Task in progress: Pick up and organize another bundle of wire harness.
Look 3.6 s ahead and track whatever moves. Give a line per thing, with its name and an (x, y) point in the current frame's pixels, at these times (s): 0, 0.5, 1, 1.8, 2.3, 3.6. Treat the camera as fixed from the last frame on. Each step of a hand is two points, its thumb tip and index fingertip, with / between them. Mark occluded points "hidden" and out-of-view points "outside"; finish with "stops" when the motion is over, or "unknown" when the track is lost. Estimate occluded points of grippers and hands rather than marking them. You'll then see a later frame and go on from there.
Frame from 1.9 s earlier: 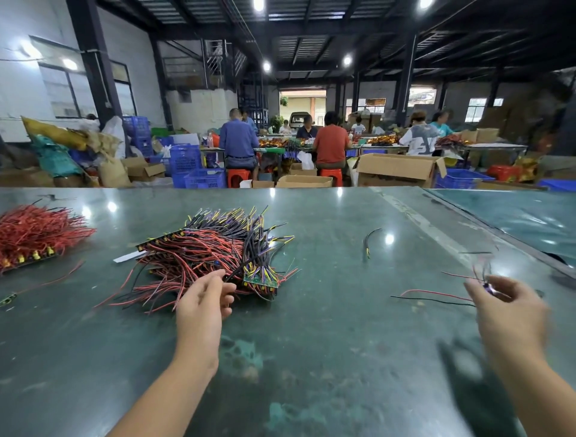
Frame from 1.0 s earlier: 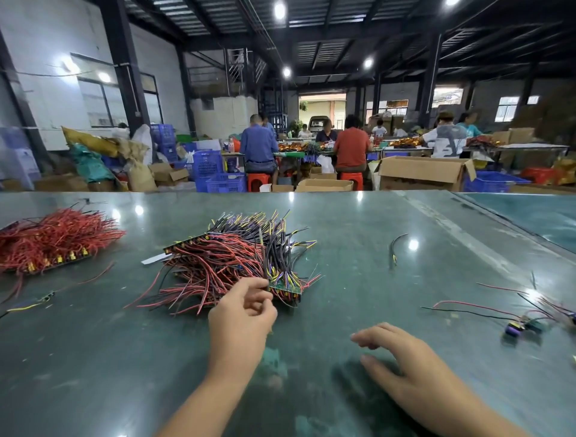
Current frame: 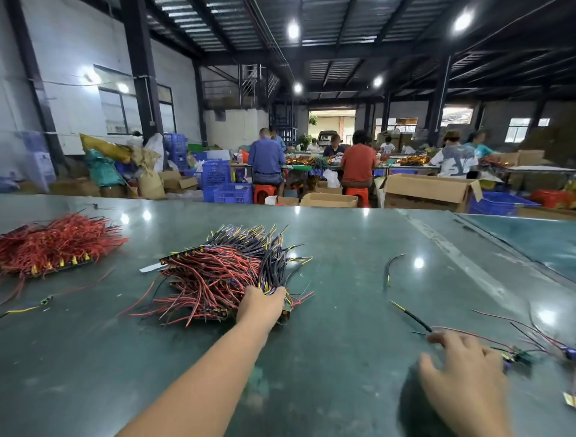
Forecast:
circuit board panel with wire bundle: (275, 293) (279, 304) (338, 348) (361, 361) (358, 347) (322, 327)
black cable with yellow tips: (423, 326) (442, 353) stops
left hand: (280, 290)/(265, 299) (274, 312)/(275, 300) (331, 356)/(326, 322) (354, 386)/(359, 341) (345, 383)/(347, 336) (316, 347)/(314, 329)
right hand: (420, 352)/(424, 336) (385, 355)/(377, 343) (349, 339)/(332, 330) (352, 331)/(346, 334) (363, 339)/(358, 329) (340, 344)/(344, 362)

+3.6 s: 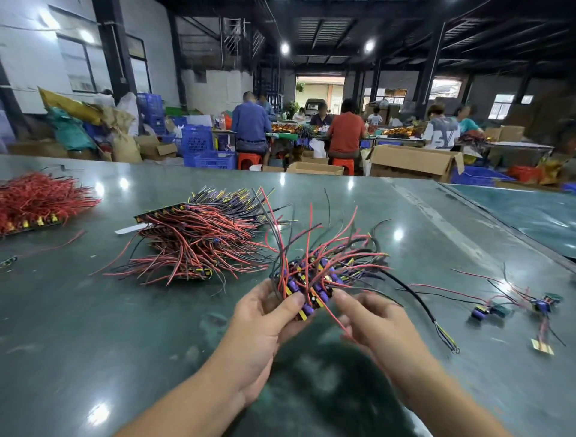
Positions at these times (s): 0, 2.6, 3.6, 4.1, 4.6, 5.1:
circuit board panel with wire bundle: (311, 281) (312, 279) (290, 273) (301, 226) (324, 185) (267, 242)
small circuit board with black cable and red lead: hidden hidden hidden (238, 264) (196, 252) (184, 228)
wired circuit board strip with purple capacitors: (297, 297) (288, 275) (265, 280) (227, 244) (183, 237) (158, 219)
left hand: (305, 300)/(302, 283) (296, 294)/(306, 270) (272, 288)/(285, 271) (234, 252)/(236, 244) (190, 235)/(184, 228) (172, 222)/(168, 215)
right hand: (329, 297)/(331, 315) (324, 291)/(310, 279) (314, 274)/(311, 279) (321, 232)/(312, 233) (341, 187)/(324, 188) (289, 254)/(289, 256)

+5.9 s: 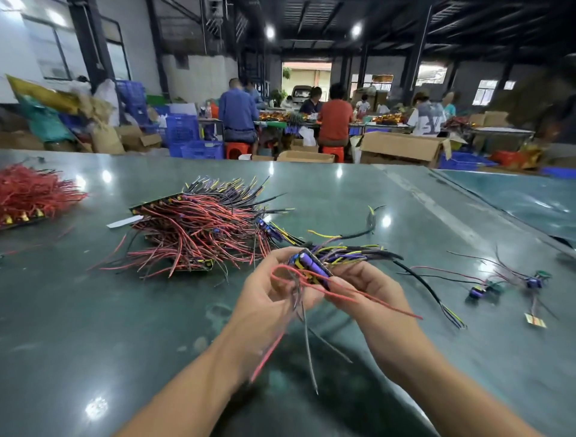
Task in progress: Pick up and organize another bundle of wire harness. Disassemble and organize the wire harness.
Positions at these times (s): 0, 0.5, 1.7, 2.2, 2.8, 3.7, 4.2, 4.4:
small circuit board with black cable and red lead: (320, 273) (373, 261) (318, 303) (322, 305) (341, 289) (360, 271) (364, 263) (329, 290)
wired circuit board strip with purple capacitors: (308, 262) (367, 238) (295, 301) (299, 301) (272, 260) (216, 267) (196, 285) (196, 285)
left hand: (325, 294)/(313, 255) (239, 240)/(269, 237) (311, 311)/(313, 294) (314, 307)/(321, 304) (276, 267)/(274, 251) (231, 257)/(217, 261) (275, 264)/(284, 260) (315, 267)/(323, 265)
right hand: (326, 282)/(323, 278) (377, 262)/(374, 252) (314, 300)/(308, 290) (327, 300)/(316, 306) (338, 290)/(330, 286) (363, 268)/(347, 259) (362, 259)/(343, 250) (331, 295)/(311, 285)

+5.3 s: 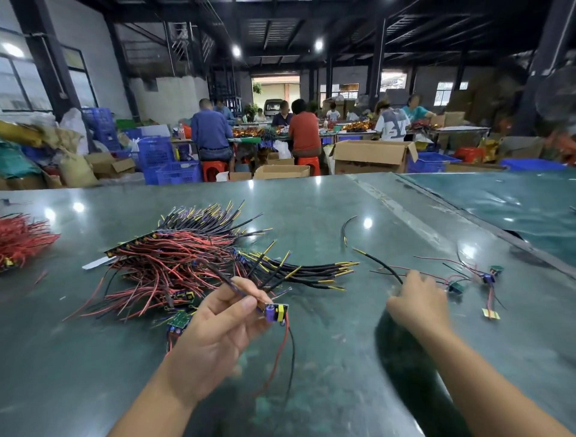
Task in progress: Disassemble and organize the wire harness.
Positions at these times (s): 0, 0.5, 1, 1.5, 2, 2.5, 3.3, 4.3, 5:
black cable with yellow tips: (393, 273) (367, 261) (348, 263) stops
small circuit board with black cable and red lead: (275, 313) (267, 304) (274, 294) (292, 315) (283, 300) (292, 305) (313, 295) (321, 300) (354, 291)
left hand: (260, 310)/(258, 296) (246, 301)/(249, 292) (259, 299)/(256, 290) (292, 309)/(285, 307) (282, 309)/(278, 300) (288, 312)/(283, 303) (285, 300)/(305, 293) (291, 298)/(287, 330) (231, 279)/(259, 280)
right hand: (400, 298)/(406, 289) (348, 282)/(338, 279) (325, 289)/(313, 262) (295, 319)/(285, 294) (350, 281)/(314, 295) (355, 271)/(330, 279) (331, 295)/(310, 280) (314, 305)/(301, 303) (339, 296)/(339, 292)

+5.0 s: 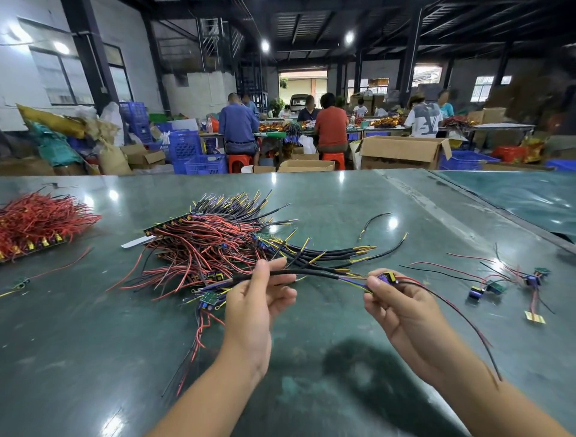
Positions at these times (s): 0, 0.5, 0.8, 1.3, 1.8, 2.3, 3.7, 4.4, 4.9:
small circuit board with black cable and red lead: (387, 279) (389, 283) (390, 284) (351, 298) (315, 280) (302, 258) (352, 296) (356, 296) (346, 298)
left hand: (262, 260)/(289, 263) (234, 268)/(264, 267) (224, 258)/(262, 263) (319, 300)/(329, 301) (278, 275)/(295, 284) (270, 268)/(285, 269) (332, 305)/(341, 302) (317, 296)/(336, 303) (326, 303)/(332, 302)
right hand: (371, 283)/(370, 280) (369, 286)/(372, 281) (371, 287)/(371, 287) (346, 300)/(333, 293) (434, 252)/(403, 276) (374, 312)/(366, 332) (403, 273)/(383, 286) (436, 269)/(423, 271) (347, 302)/(336, 289)

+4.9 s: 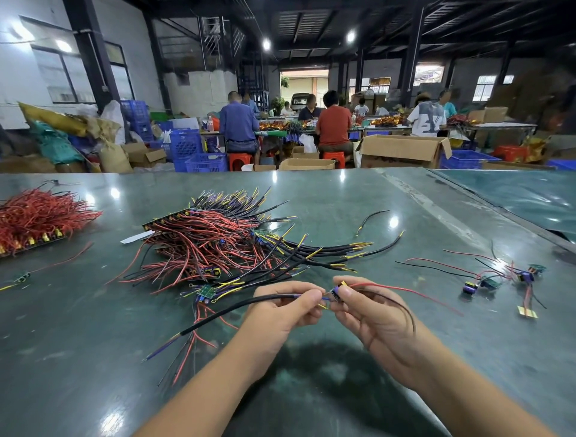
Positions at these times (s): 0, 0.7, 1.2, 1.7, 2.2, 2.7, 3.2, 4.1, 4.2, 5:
small circuit board with black cable and red lead: (340, 291) (485, 218) (440, 252) stops
wired circuit board strip with purple capacitors: (206, 294) (206, 294) (206, 294) (212, 290) (217, 286) (290, 276) (303, 289) (247, 256) (238, 258) (229, 272)
small circuit board with black cable and red lead: hidden hidden hidden hidden hidden (301, 274) (320, 290) (347, 273) (350, 270) (319, 302)
left hand: (321, 296)/(326, 295) (314, 283)/(319, 271) (291, 275)/(311, 271) (245, 265)/(245, 245) (225, 281)/(233, 276) (282, 266)/(297, 259) (306, 297)/(303, 283) (251, 262)/(246, 243) (238, 264)/(225, 240) (301, 280)/(298, 279)
right hand: (341, 295)/(331, 283) (476, 210)/(481, 213) (447, 229)/(464, 217) (342, 284)/(336, 266) (347, 294)/(336, 279) (317, 286)/(308, 279) (311, 298)/(309, 298) (339, 274)/(331, 266) (343, 272)/(334, 259) (314, 302)/(293, 284)

